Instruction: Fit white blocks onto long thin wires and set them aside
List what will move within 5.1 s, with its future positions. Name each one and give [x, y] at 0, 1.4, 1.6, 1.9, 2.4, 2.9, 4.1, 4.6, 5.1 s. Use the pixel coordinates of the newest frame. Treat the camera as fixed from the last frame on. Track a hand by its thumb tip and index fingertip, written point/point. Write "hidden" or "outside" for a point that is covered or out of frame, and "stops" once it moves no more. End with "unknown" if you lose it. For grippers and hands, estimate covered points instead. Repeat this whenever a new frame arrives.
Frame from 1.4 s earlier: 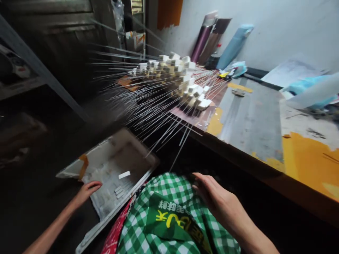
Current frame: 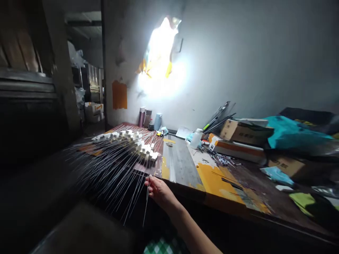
small white rectangular block: hidden [250, 234] [246, 230] [252, 238] [250, 238] [245, 227] [248, 226] [244, 227] [237, 224]
long thin metal wire: [147, 200] [262, 253] [236, 212] [238, 216] [236, 215] [254, 250] [259, 248] [256, 250] [246, 248]

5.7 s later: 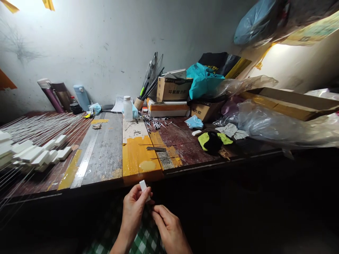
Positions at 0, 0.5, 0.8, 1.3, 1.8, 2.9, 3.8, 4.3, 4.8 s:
small white rectangular block: [144, 188] [149, 186] [141, 187] [141, 188] [150, 186] [142, 185] [142, 187] [148, 185] [154, 185]
long thin metal wire: [149, 205] [153, 199] [144, 201] [146, 205] [156, 207] [144, 200] [148, 208] [155, 206] [156, 198]
left hand: [150, 188]/[149, 189] [154, 185]/[154, 188] [146, 188]/[146, 189] [147, 187]/[148, 188] [155, 186]/[157, 187] [146, 186]/[147, 189] [147, 186]/[148, 188] [154, 185]/[155, 187] [159, 186]/[159, 188]
right hand: [154, 212]/[150, 217] [158, 205]/[151, 208] [151, 207]/[145, 212] [149, 214]/[147, 226] [163, 231]/[159, 241] [146, 204]/[142, 207] [152, 223]/[151, 236] [163, 231]/[160, 240] [158, 205]/[154, 207]

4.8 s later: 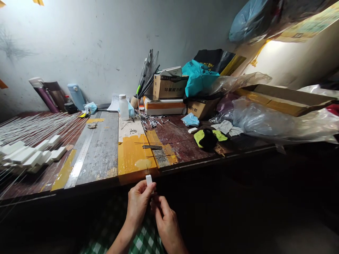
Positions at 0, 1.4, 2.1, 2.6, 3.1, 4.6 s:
small white rectangular block: [149, 183] [140, 189] [138, 188] stops
long thin metal wire: [151, 195] [144, 207] [143, 205] [146, 205] [141, 182] [138, 183]
left hand: [154, 184]/[155, 186] [145, 187]/[145, 193] [143, 186]/[144, 191] [144, 183]/[147, 187] stops
right hand: [154, 202]/[150, 204] [145, 212]/[145, 221] [143, 211]/[142, 219] unknown

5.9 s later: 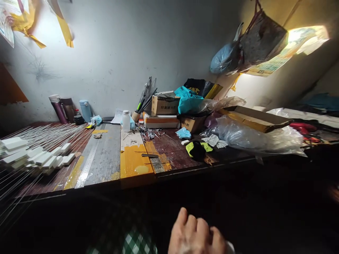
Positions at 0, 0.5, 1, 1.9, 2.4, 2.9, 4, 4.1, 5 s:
small white rectangular block: [230, 247] hidden hidden [151, 195] [150, 186] [148, 185] [141, 189] [141, 189] [143, 186]
long thin metal wire: hidden hidden hidden [150, 191] [151, 188] [150, 193] [143, 196] [143, 196] [145, 194]

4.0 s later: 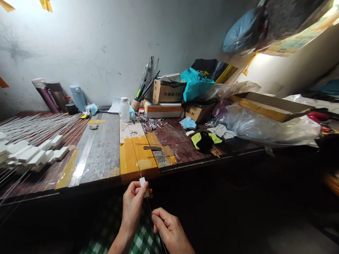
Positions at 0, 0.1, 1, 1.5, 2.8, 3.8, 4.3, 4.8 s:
small white rectangular block: [144, 186] [144, 186] [145, 182] [143, 183] [178, 214] [154, 209] [151, 207] [114, 204]
long thin metal wire: [146, 193] [146, 194] [148, 191] [145, 191] [214, 196] [181, 192] [173, 190] [143, 187]
left hand: [147, 182]/[146, 186] [147, 182]/[146, 186] [150, 180]/[148, 183] [147, 180]/[145, 184] [179, 216]/[183, 226] [153, 215]/[158, 212] [149, 213]/[154, 211] [114, 208]/[119, 207]
right hand: [153, 215]/[152, 227] [154, 218]/[154, 233] [156, 208]/[156, 221] [152, 206]/[152, 216] [223, 191]/[205, 178] [179, 186]/[176, 188] [173, 185]/[168, 185] [154, 177]/[153, 181]

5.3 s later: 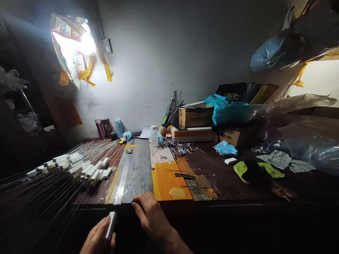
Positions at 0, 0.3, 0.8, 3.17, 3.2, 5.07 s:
small white rectangular block: [111, 225] [111, 219] [113, 217] [137, 240] [136, 240] outside
long thin metal wire: [117, 198] [119, 189] [121, 183] [158, 194] [158, 193] hidden
left hand: [113, 213]/[115, 235] [113, 207]/[119, 219] [117, 207]/[118, 221] [137, 236]/[140, 232] [137, 236]/[140, 232] outside
right hand: [135, 204]/[133, 207] [125, 196]/[122, 195] [121, 193]/[117, 193] [199, 189]/[191, 191] [199, 189]/[191, 191] unknown

